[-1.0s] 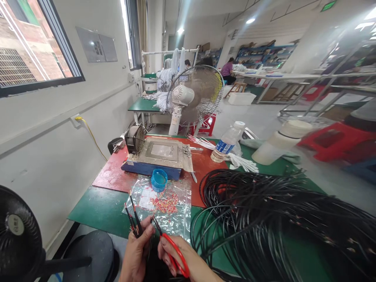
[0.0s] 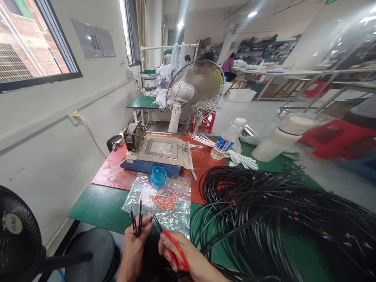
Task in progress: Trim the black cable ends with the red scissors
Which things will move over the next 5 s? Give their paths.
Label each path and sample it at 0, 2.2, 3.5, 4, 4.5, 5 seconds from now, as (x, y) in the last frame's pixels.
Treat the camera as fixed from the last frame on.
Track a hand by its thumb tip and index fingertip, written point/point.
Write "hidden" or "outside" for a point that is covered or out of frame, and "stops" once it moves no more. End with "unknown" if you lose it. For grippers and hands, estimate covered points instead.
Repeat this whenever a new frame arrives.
red scissors: (171, 244) (243, 224) (175, 243) (173, 236) (177, 225) (171, 221)
bunch of black cables: (137, 226) (151, 223) (140, 222) (142, 219) (144, 217) (143, 221)
single black cable: hidden (222, 216) (161, 226) (160, 228) (162, 221) (160, 223)
left hand: (151, 223)/(152, 215) (161, 226)/(162, 233) (156, 215)/(155, 216) (158, 213)/(157, 214) (158, 214)/(159, 209) (158, 219)/(160, 223)
right hand: (161, 232)/(160, 256) (222, 212)/(221, 215) (162, 240)/(168, 245) (164, 230)/(176, 239) (164, 218)/(174, 232) (159, 214)/(164, 227)

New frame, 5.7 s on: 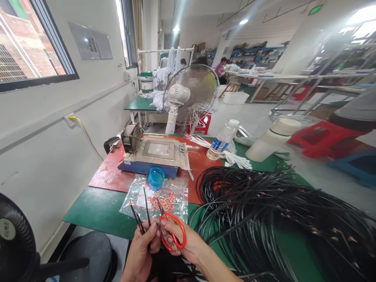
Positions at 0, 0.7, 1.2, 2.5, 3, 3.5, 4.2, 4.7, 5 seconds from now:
red scissors: (170, 226) (170, 224) (173, 222) (174, 240) (171, 222) stops
left hand: (158, 223)/(159, 229) (158, 223)/(157, 235) (156, 221)/(156, 234) (157, 218)/(156, 219) (157, 222)/(160, 225) (157, 221)/(159, 228) (159, 223)/(159, 234) (159, 223)/(160, 235) (157, 220)/(159, 229)
right hand: (161, 217)/(160, 233) (161, 213)/(164, 231) (163, 214)/(166, 229) (163, 232)/(179, 242) (159, 214)/(163, 231) (159, 212)/(163, 232) (157, 215)/(165, 235) (156, 215)/(164, 234) (159, 210)/(162, 231)

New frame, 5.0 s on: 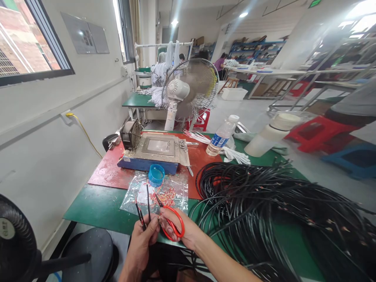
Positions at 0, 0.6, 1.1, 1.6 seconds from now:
right hand: (160, 206)/(163, 226) (155, 221)/(161, 231) (161, 211)/(165, 228) (160, 210)/(164, 227)

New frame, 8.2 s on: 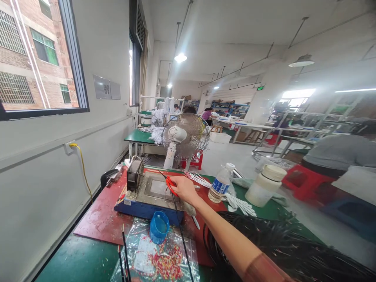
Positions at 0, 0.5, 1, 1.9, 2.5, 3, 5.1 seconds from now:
red scissors: (169, 184) (180, 214) (176, 238) outside outside outside hidden
single black cable: (180, 225) (186, 256) outside outside outside hidden hidden
right hand: (169, 183)/(171, 189) (172, 210)/(173, 213) (175, 233)/(177, 243) outside outside outside unknown

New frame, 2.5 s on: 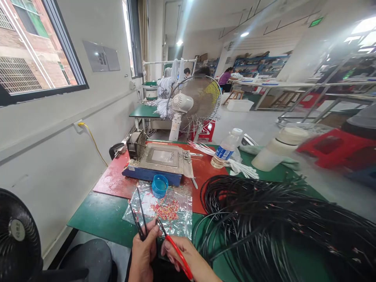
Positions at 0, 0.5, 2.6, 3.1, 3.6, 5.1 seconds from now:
red scissors: (176, 251) (175, 251) hidden hidden (290, 228) (184, 235)
bunch of black cables: (142, 230) (141, 229) hidden hidden hidden (153, 232)
single black cable: hidden hidden hidden hidden (285, 247) (170, 236)

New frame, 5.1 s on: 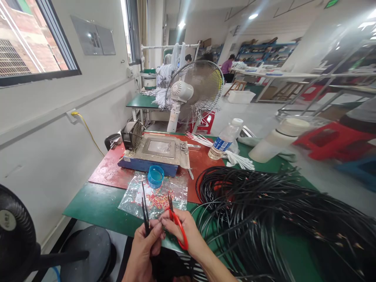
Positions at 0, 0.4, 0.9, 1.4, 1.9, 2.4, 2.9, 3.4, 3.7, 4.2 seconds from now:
red scissors: (177, 224) (175, 239) (175, 240) (173, 234) (172, 220) (171, 220) (168, 222) stops
single black cable: (163, 225) (160, 229) (160, 232) (159, 229) (161, 225) (159, 225) stops
left hand: (161, 222)/(161, 233) (154, 219)/(156, 219) (157, 220)/(157, 227) (155, 219)/(157, 221) (158, 223)/(160, 227) (157, 222)/(158, 229) (158, 223)/(159, 233) (155, 219)/(154, 228) stops
right hand: (162, 220)/(161, 225) (162, 238)/(169, 238) (165, 238)/(180, 243) (162, 229)/(177, 240) (160, 213)/(164, 231) (160, 212)/(164, 230) (158, 212)/(162, 230) (154, 222)/(164, 232) (156, 220)/(162, 232) (156, 217)/(161, 230)

